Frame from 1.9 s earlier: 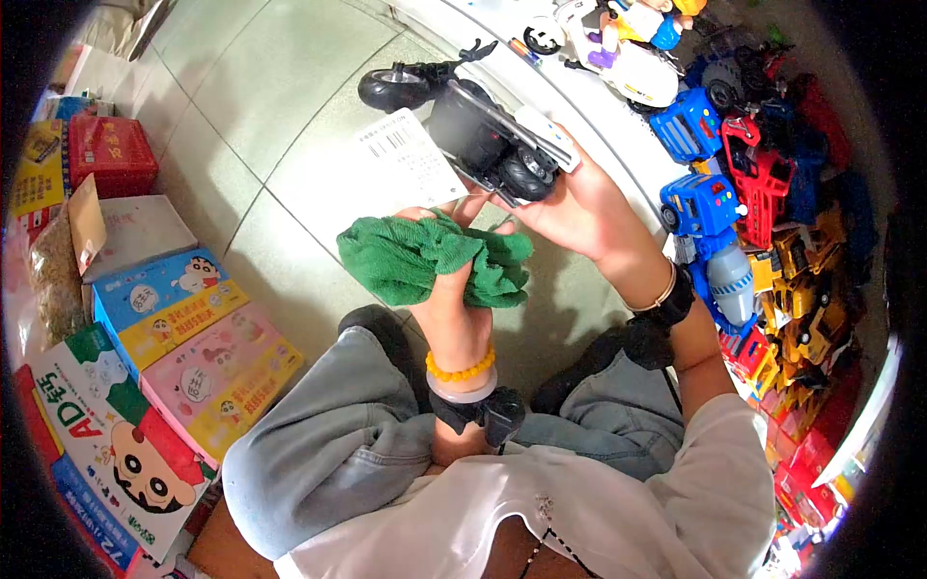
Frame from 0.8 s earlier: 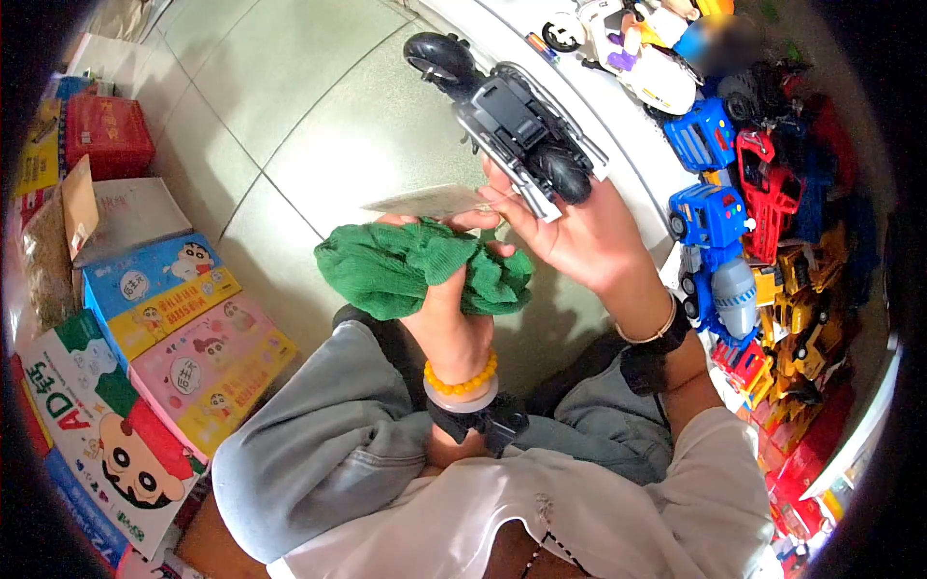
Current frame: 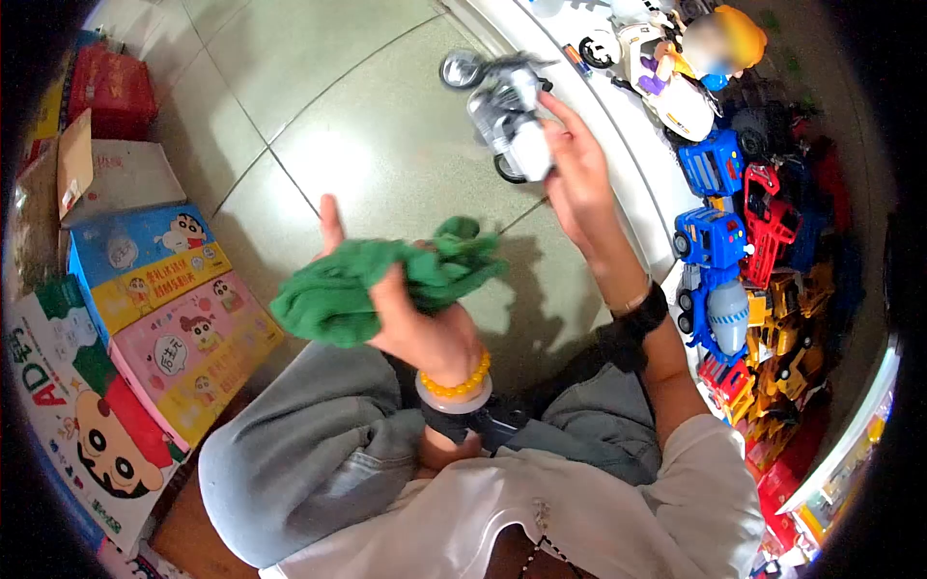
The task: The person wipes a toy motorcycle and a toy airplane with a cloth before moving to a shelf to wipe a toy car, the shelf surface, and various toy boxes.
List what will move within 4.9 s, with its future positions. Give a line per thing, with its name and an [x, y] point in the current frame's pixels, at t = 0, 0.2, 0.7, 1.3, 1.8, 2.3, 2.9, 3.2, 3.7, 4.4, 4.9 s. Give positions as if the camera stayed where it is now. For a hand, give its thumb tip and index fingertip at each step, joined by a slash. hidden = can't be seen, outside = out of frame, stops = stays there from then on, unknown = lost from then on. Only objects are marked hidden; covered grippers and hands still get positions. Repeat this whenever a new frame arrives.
green cloth: [380, 285] [348, 286] [359, 253] [393, 240] [430, 289] [403, 295] [344, 284] [333, 274] [345, 265] [373, 264] [361, 260]
black and white toy motorcycle: [504, 109] [475, 138] [394, 102] [512, 156] [541, 198] [489, 145] [369, 130] [345, 129] [373, 126] [410, 149] [446, 171]
left hand: [394, 248]/[360, 221] [341, 258]/[317, 238] [344, 227]/[314, 197] [376, 214]/[345, 182] [388, 282]/[355, 213] [360, 288]/[329, 229] [318, 272]/[283, 255] [302, 256]/[287, 226] [315, 242]/[299, 210] [344, 239]/[322, 203] [333, 234]/[315, 196]
right hand: [553, 133]/[534, 108] [486, 166]/[490, 129] [406, 147]/[402, 118] [496, 243]/[491, 216] [486, 238]/[484, 203] [460, 214]/[483, 170] [385, 165]/[379, 119] [376, 168]/[361, 133] [383, 178]/[385, 139] [411, 202]/[411, 163] [464, 248]/[462, 212]

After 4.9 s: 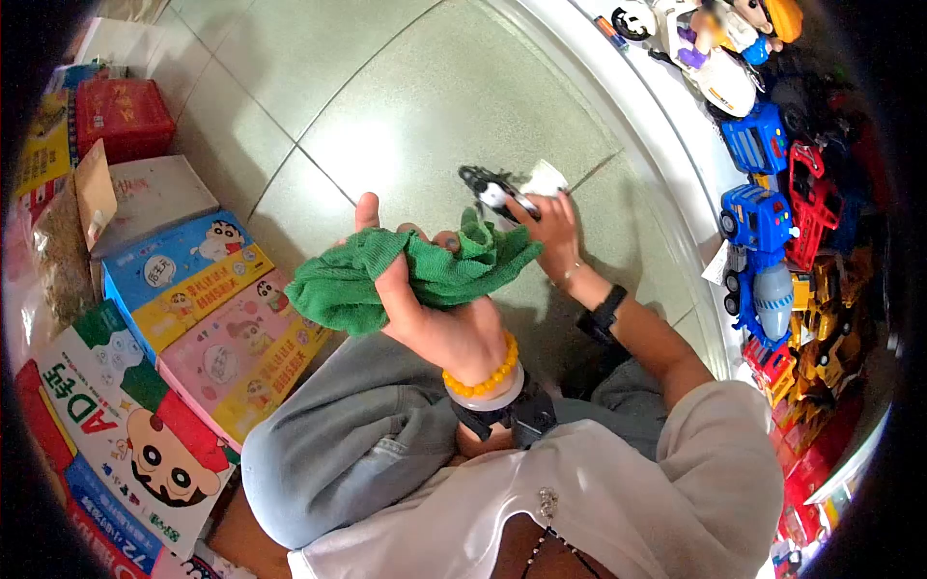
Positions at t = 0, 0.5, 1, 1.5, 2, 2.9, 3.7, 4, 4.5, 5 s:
green cloth: [408, 274] [440, 297] [457, 296] [492, 293] [559, 335] [848, 392] [639, 189] [675, 228] [557, 156] [467, 127]
black and white toy motorcycle: [495, 193] [359, 83] [197, 74] [172, 14] stops
left hand: [377, 252]/[352, 208] [413, 274]/[382, 230] [457, 266]/[408, 236] [498, 260]/[444, 232] [541, 328]/[483, 232] [725, 426]/[750, 306] [496, 208]/[530, 145] [631, 237]/[680, 198] [447, 175]/[489, 140] [372, 152]/[409, 116]
right hand: [509, 231]/[505, 197] [428, 171]/[439, 106] [467, 201]/[478, 139] [553, 182]/[532, 134] [628, 398]/[575, 237] unknown

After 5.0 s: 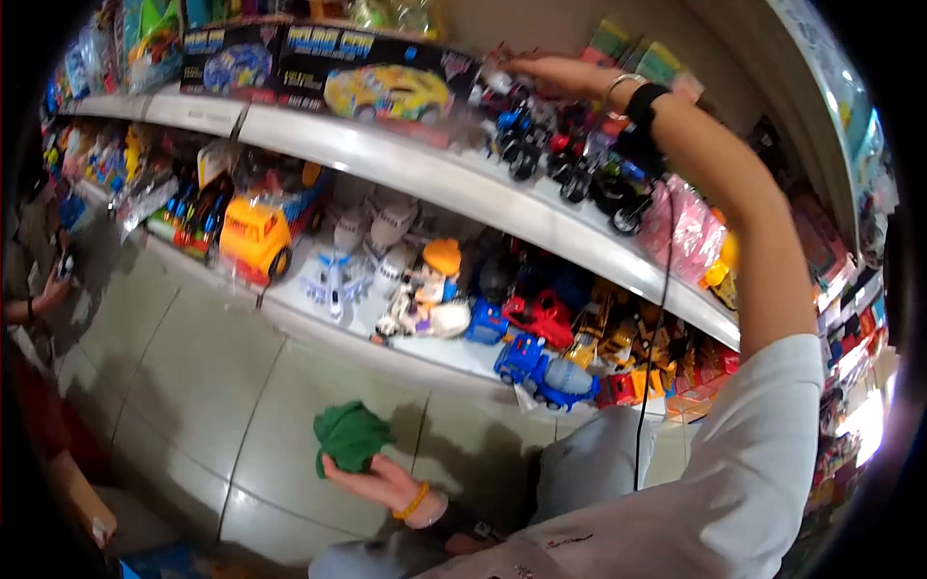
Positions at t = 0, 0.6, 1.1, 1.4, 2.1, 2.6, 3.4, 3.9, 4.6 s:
green cloth: [350, 436] [321, 452] [294, 535] outside [247, 544] [266, 540] [358, 469] [418, 450] [424, 420]
white and red toy airplane: [500, 75] outside [322, 440] [313, 476] [299, 471] [351, 486] [205, 428] [194, 418] [194, 418]
left hand: [323, 460]/[326, 441] [295, 476]/[299, 455] [295, 578]/[286, 559] outside [242, 572]/[238, 563] outside/[263, 569] [357, 494]/[339, 492] [402, 469]/[398, 461] [402, 459]/[383, 444]
right hand: [539, 95]/[502, 71] [578, 7]/outside [312, 438]/[313, 413] [300, 474]/[301, 457] [283, 468]/[271, 442] [343, 494]/[323, 469] [421, 447]/[387, 402] [450, 459]/[409, 413] [458, 396]/[443, 386]

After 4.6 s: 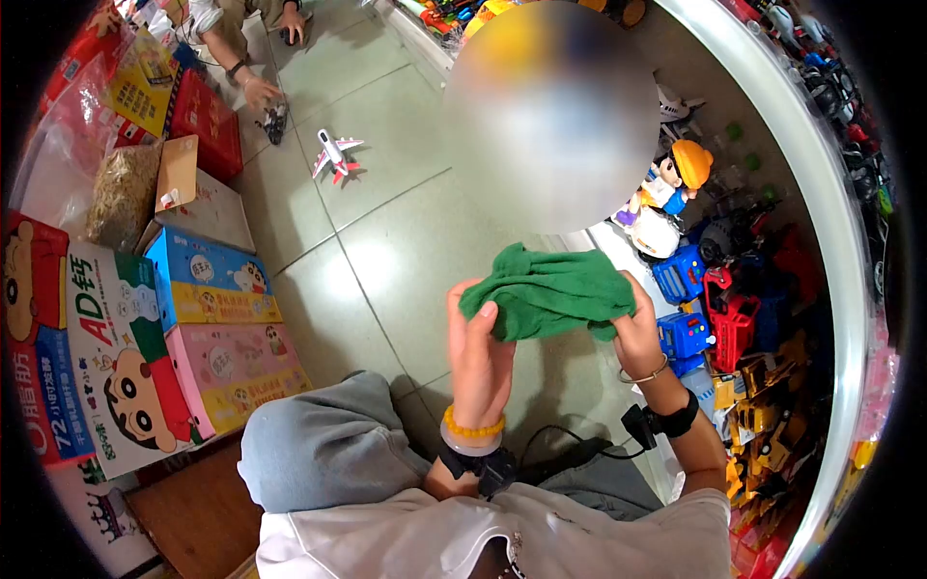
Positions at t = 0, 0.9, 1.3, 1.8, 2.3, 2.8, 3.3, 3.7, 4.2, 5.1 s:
green cloth: [547, 292] [564, 325] [629, 314] [736, 356] [767, 393] [753, 390] hidden [820, 452] [699, 359] [396, 425]
black and white toy motorcycle: [274, 120] [300, 316] [347, 220] hidden hidden [803, 40] stops
left hand: [484, 304]/[483, 277] [320, 331]/[301, 332] [336, 238]/[321, 240] unknown
right hand: [601, 305]/[597, 283] [586, 345]/[579, 304] [638, 330]/[632, 305] [743, 373]/[744, 319] [773, 398]/[777, 366] [757, 398]/[763, 361] unknown

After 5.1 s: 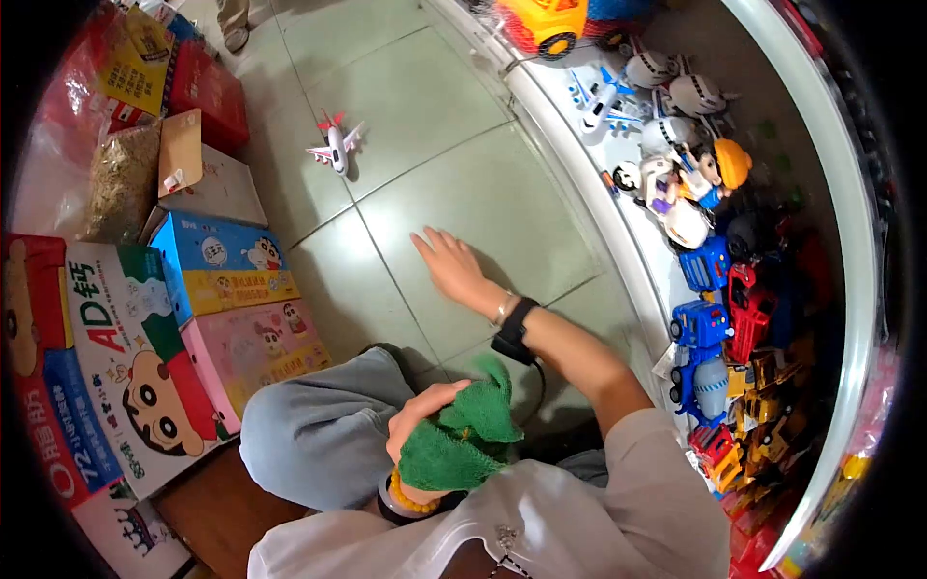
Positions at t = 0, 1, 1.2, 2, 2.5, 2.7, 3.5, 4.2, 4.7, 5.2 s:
green cloth: [461, 430] [380, 265] [398, 215] [367, 139] [204, 118] [256, 145] [189, 210] [199, 175] [299, 61] [283, 23]
white and red toy airplane: [336, 146] [464, 215] hidden hidden hidden hidden hidden hidden hidden hidden
left hand: [467, 434]/[452, 391] [367, 258]/[370, 242] [385, 198]/[388, 191] [330, 121]/[335, 110] [185, 111]/[196, 98] [229, 135]/[235, 125] [162, 217]/[183, 206] [177, 177]/[185, 163] [280, 68]/[301, 62] [225, 37]/[274, 33]
right hand: [436, 263]/[418, 235] [448, 243]/[469, 222] [800, 253]/[851, 223] unknown

